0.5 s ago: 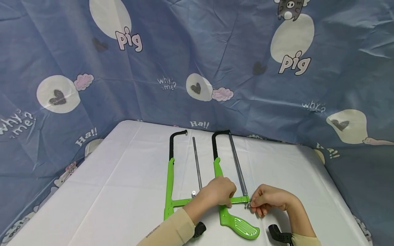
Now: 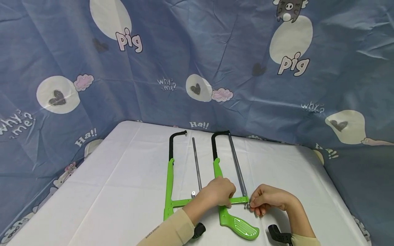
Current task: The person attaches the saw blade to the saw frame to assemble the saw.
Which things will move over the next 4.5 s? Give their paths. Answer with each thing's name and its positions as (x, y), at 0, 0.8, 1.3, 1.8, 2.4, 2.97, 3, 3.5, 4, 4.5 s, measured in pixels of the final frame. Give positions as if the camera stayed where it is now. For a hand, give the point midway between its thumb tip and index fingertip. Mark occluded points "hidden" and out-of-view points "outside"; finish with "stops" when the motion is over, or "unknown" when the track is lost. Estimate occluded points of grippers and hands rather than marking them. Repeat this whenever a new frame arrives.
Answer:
left hand: (224, 204) (224, 204) (225, 202) (224, 197) (218, 192) (204, 184) (203, 184) (197, 181) (188, 179) (182, 177)
right hand: (248, 209) (247, 198) (241, 192) (235, 186) (227, 184) (220, 183) (219, 182) (208, 181) (206, 180) (200, 182)

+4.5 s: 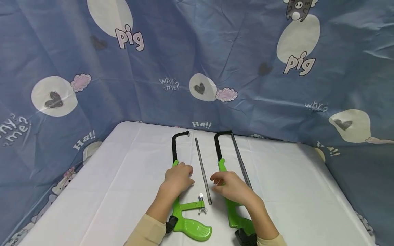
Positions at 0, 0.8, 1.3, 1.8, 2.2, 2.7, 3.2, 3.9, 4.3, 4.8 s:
left hand: (188, 179) (183, 175) (176, 172) (176, 177) stops
right hand: (208, 184) (199, 187) (201, 192) (204, 196) (206, 196) stops

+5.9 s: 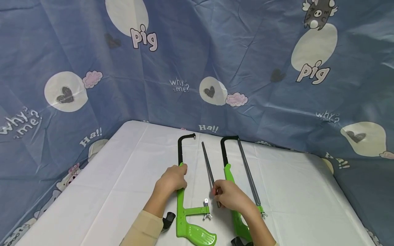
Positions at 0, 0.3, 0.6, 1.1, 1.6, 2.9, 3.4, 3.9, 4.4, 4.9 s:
thin metal saw blade: (210, 173) (209, 172) (207, 169) (203, 166) stops
right hand: (209, 197) (211, 195) (208, 192) (204, 189) (203, 188) (201, 189) (200, 190) (200, 191) (201, 191) (203, 194)

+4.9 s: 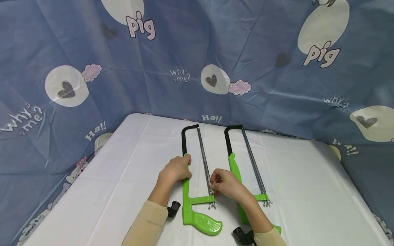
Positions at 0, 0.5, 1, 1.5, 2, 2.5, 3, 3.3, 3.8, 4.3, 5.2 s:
right hand: (207, 185) (211, 201) (211, 208) (208, 208) (210, 209) (213, 209) (214, 209) (214, 210) (209, 211) (210, 210) (213, 208)

